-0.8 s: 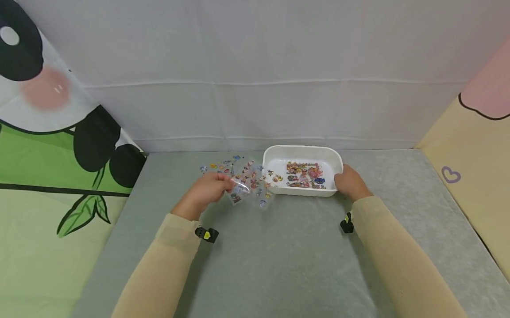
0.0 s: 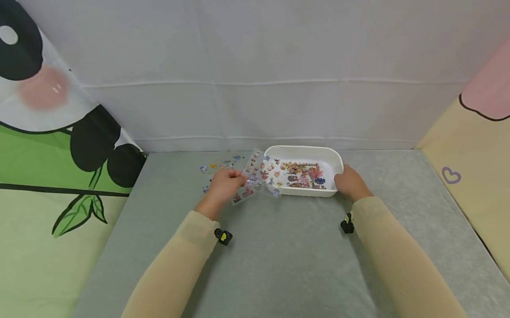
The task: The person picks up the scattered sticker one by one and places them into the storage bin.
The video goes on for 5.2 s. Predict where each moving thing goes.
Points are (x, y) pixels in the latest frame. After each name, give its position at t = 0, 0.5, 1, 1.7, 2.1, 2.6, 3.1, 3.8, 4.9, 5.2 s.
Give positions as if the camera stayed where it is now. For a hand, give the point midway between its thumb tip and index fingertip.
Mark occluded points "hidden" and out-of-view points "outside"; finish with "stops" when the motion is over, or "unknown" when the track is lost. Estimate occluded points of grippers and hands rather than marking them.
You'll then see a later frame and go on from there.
clear sticker sheet with small cartoon characters: (265, 173) (273, 167) (277, 161) (289, 167) (293, 170) (307, 175) stops
left hand: (239, 179) (247, 171) (252, 163) (264, 168) (268, 171) (257, 170) (243, 169) (209, 167) (202, 186) (203, 186)

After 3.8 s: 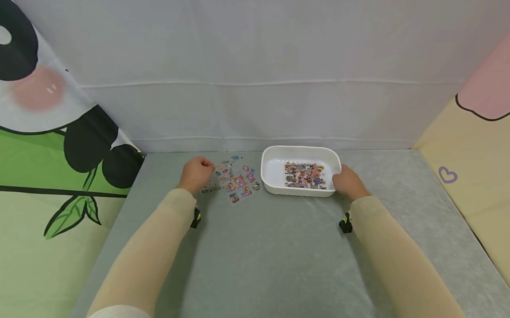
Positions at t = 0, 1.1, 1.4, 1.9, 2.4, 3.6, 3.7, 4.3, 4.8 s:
clear sticker sheet with sparse yellow and blue stickers: (216, 178) (216, 178) (217, 177) (219, 174) (218, 172) (204, 159) (207, 160) (217, 157) (238, 155)
left hand: (207, 168) (200, 187) (201, 187) (203, 185) (200, 182) (187, 171) (191, 171) (201, 170) (219, 167)

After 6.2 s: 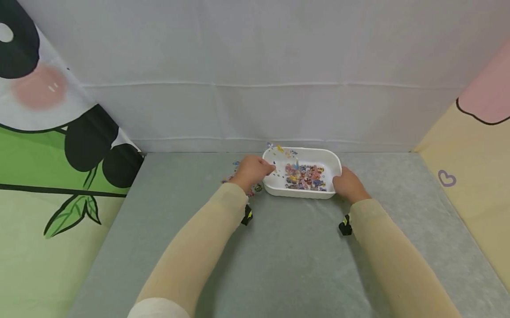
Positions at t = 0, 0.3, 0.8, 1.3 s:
clear sticker sheet with sparse yellow and blue stickers: (281, 163) (284, 167) (288, 171) (300, 176)

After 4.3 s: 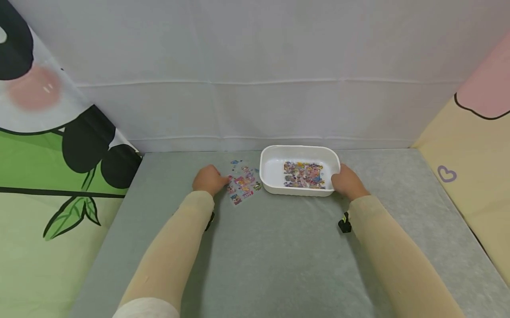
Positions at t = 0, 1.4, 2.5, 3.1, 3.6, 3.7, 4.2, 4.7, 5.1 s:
clear sticker sheet with sparse blue and pink stickers: (241, 174) (243, 171) (239, 163) (243, 165) (255, 163) (258, 163) (268, 161) (280, 162) (285, 165)
left hand: (218, 182) (219, 175) (218, 173) (221, 173) (231, 170) (234, 170) (244, 166) (255, 164) (260, 167)

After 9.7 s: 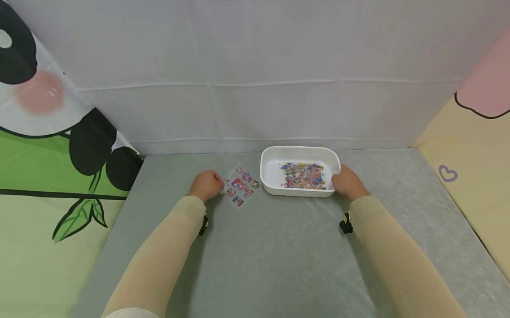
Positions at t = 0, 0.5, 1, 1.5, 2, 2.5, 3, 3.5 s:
clear sticker sheet with large pink stickers: (240, 186) (239, 184) (238, 182) (234, 171) (233, 160) (247, 155) (264, 153) (276, 151)
left hand: (212, 184) (212, 182) (210, 181) (206, 174) (206, 165) (219, 159) (235, 157) (248, 155)

